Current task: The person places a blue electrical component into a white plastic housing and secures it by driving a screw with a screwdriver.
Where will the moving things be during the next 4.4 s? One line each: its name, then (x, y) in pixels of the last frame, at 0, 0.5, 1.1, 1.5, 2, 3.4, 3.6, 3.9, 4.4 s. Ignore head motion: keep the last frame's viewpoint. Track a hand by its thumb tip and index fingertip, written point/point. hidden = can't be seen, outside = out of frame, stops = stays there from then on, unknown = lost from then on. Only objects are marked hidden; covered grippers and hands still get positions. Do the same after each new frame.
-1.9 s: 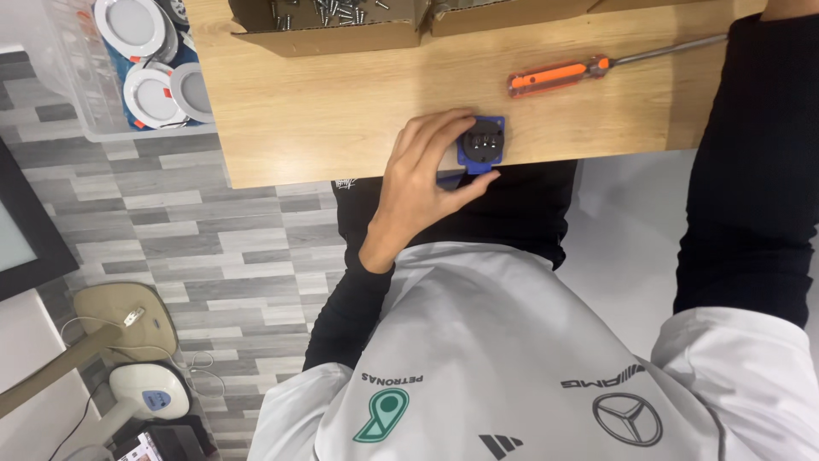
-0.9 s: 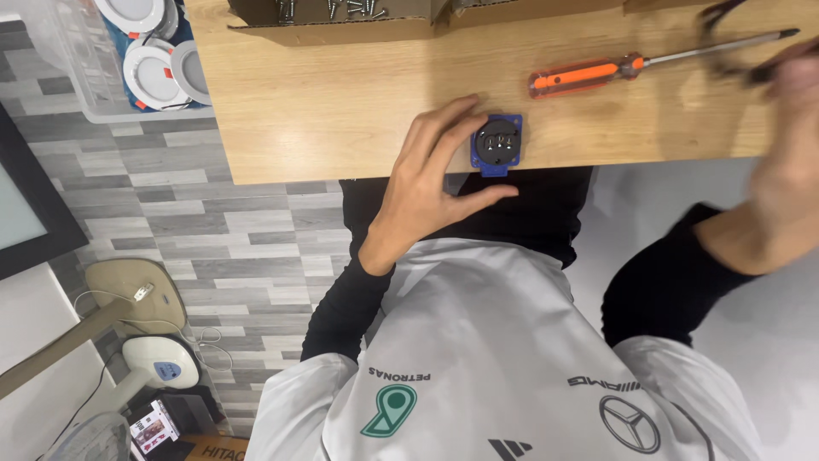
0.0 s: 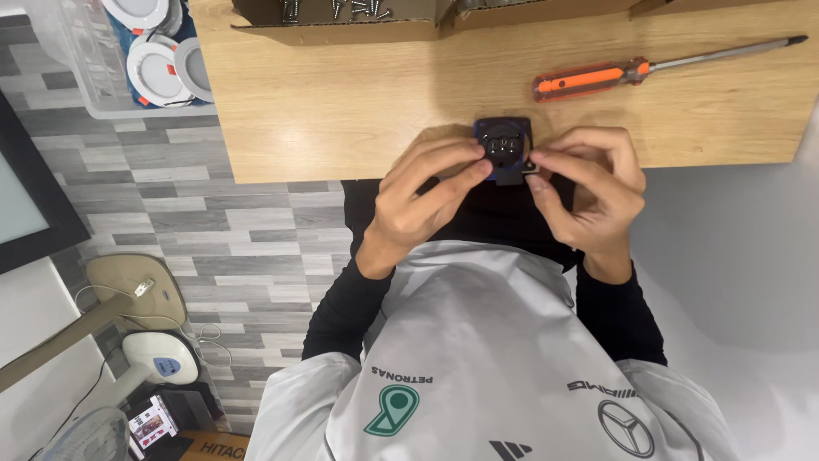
blue electrical socket: (503, 147) (504, 144) (502, 144) (502, 144) (503, 144) (498, 151) (495, 147) (474, 148) (429, 156)
black square gasket: (505, 149) (506, 146) (502, 143) (503, 143) (504, 143) (498, 151) (497, 147) (478, 149) (433, 157)
left hand: (488, 161)/(494, 168) (494, 160)/(498, 161) (489, 157)/(497, 156) (487, 155)/(494, 155) (486, 157)/(494, 156) (503, 190)/(492, 116) (493, 185)/(487, 108) (489, 187)/(453, 109) (435, 194)/(402, 126)
right hand: (526, 168)/(537, 151) (525, 153)/(524, 154) (522, 151)/(520, 152) stops

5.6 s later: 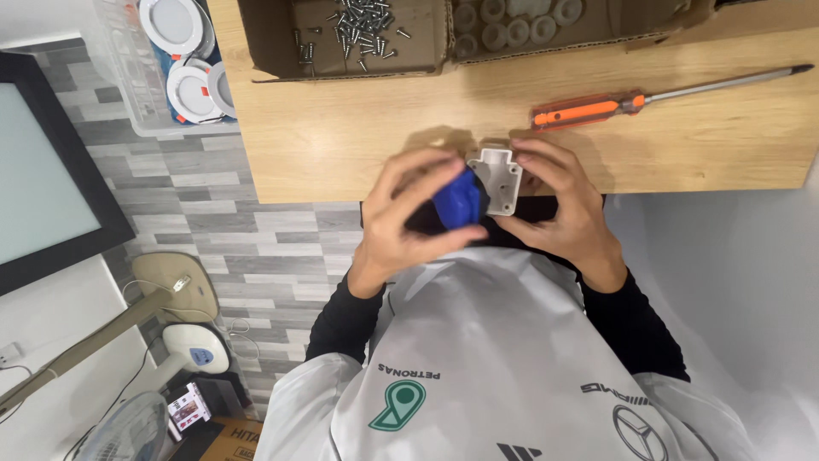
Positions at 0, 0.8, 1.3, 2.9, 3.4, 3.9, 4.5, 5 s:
blue electrical socket: (459, 197) (500, 185) (490, 184) (482, 184) (474, 162) (478, 158) (482, 169) (483, 193)
white plastic housing: (496, 181) (505, 173) (491, 175) (470, 176) (466, 159) (473, 154) (485, 152) (490, 162)
white plastic cable grommet: hidden hidden hidden hidden hidden (567, 165) (527, 166) (527, 171)
left hand: (493, 234)/(463, 159) (539, 195)/(503, 151) (515, 213)/(508, 149) (496, 208)/(506, 152) (467, 189)/(473, 157) (494, 174)/(482, 145) (496, 183)/(490, 157) (494, 205)/(491, 194)
right hand: (483, 204)/(517, 152) (518, 183)/(521, 146) (489, 203)/(519, 150) outside/(541, 15) unknown

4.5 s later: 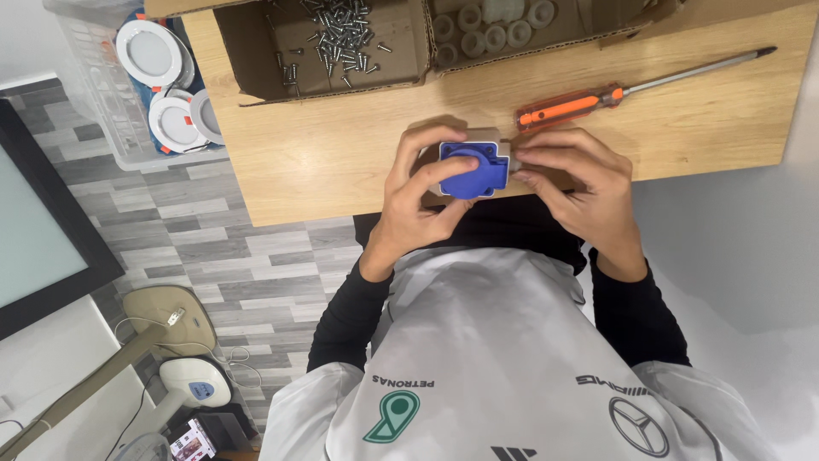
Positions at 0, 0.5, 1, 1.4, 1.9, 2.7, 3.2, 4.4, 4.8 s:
blue electrical socket: (472, 170) (476, 194) (480, 210) (482, 216) (487, 206) (488, 185) (484, 165) (485, 181) (485, 181)
white plastic housing: (473, 154) (480, 163) (481, 174) (481, 177) (485, 178) (478, 181) (471, 166) (479, 184) (479, 184)
orange-handled screwdriver: (616, 93) (616, 93) (616, 93) (616, 93) (617, 104) (536, 39) (439, 1) (671, 89) (654, 134)
small silver screw: hidden hidden hidden hidden hidden hidden hidden (399, 91) (412, 151)
left hand: (487, 183)/(479, 158) (488, 205)/(484, 194) (485, 209)/(486, 215) (489, 214)/(493, 226) (490, 206)/(496, 198) (500, 203)/(494, 175) (504, 182)/(491, 148) (423, 172)/(400, 136) (428, 155)/(417, 142)
right hand: (514, 165)/(517, 153) (509, 178)/(517, 162) (525, 164)/(520, 184) (542, 156)/(541, 179) (569, 123)/(583, 99) (561, 59)/(603, 26) (452, 33)/outside (801, 151)/(784, 75) (787, 196)/(750, 134)

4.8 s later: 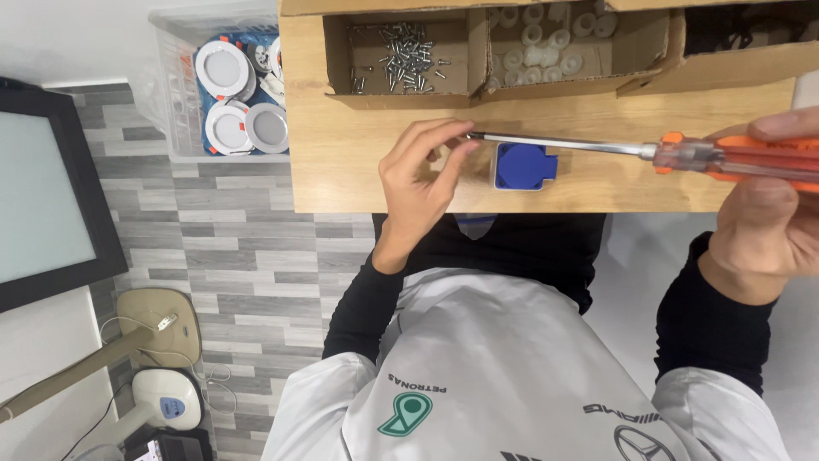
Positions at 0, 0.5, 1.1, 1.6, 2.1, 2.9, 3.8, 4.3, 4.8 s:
orange-handled screwdriver: (665, 152) (659, 153) (725, 177) (656, 171) (639, 163) (631, 162) (633, 168) (630, 172) (633, 179)
small silver screw: (465, 136) (479, 146) (533, 186) (550, 179) (557, 167) (559, 168) (560, 168) (560, 168) (555, 175)
left hand: (475, 144)/(470, 128) (475, 147)/(477, 138) (551, 214)/(547, 164) (539, 194)/(555, 162) (536, 195)/(554, 157) stops
right hand: (776, 183)/(745, 145) (754, 175)/(732, 129) outside/(774, 125) (726, 172)/(709, 113) (681, 183)/(671, 98) (565, 171)/(724, 182) (601, 178)/(751, 96) (663, 205)/(640, 140) (690, 165)/(779, 151)

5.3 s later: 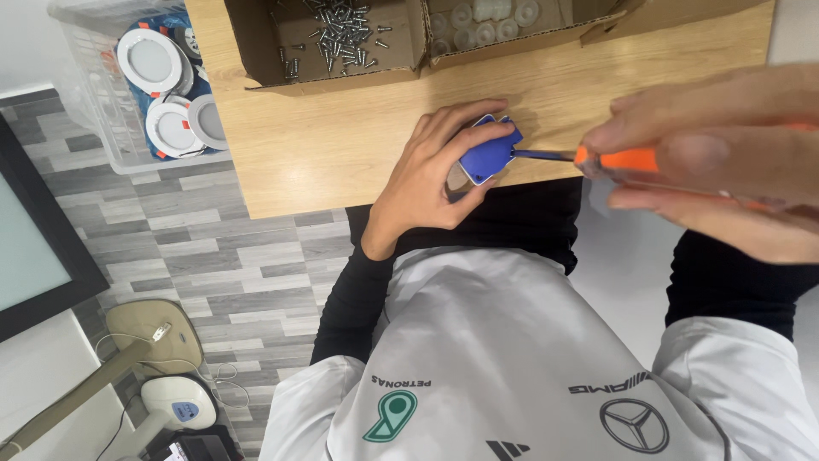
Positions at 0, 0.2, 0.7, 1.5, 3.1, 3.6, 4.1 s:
orange-handled screwdriver: (589, 159) (586, 156) (576, 145) (575, 147) hidden hidden (725, 89)
left hand: (497, 173)/(510, 130) (497, 174)/(511, 131) (498, 172)/(511, 129) (497, 169)/(511, 128) (501, 171)/(513, 131) (506, 178)/(507, 117) (506, 175)/(499, 114)
right hand: (630, 186)/(589, 140) (595, 187)/(608, 115) (584, 182)/(654, 78) (538, 195)/(652, 96) unknown

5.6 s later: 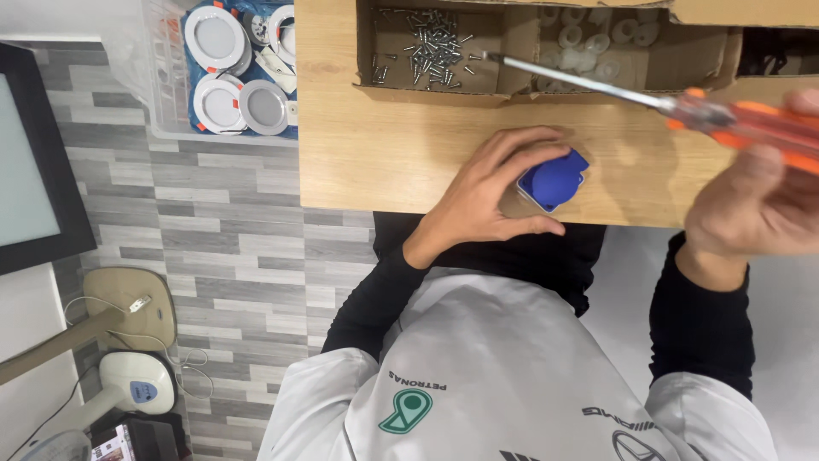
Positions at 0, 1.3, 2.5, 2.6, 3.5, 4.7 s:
blue electrical socket: (555, 178) (554, 181) (555, 181) (553, 182) (552, 197) (554, 197)
orange-handled screwdriver: (685, 109) (703, 216) (770, 245) (759, 247) (703, 244) (673, 257)
small silver screw: (485, 56) (513, 173) (564, 200) (564, 205) (585, 215) (588, 213)
left hand: (565, 235)/(567, 150) (513, 173)/(517, 165) (523, 219)/(575, 174) (523, 219)/(573, 175) (549, 224)/(568, 180) (553, 220)/(574, 180)
right hand: (772, 155)/outside (802, 252)/(789, 216) outside outside/(809, 229) (782, 294)/(799, 213) (790, 322)/(682, 261)

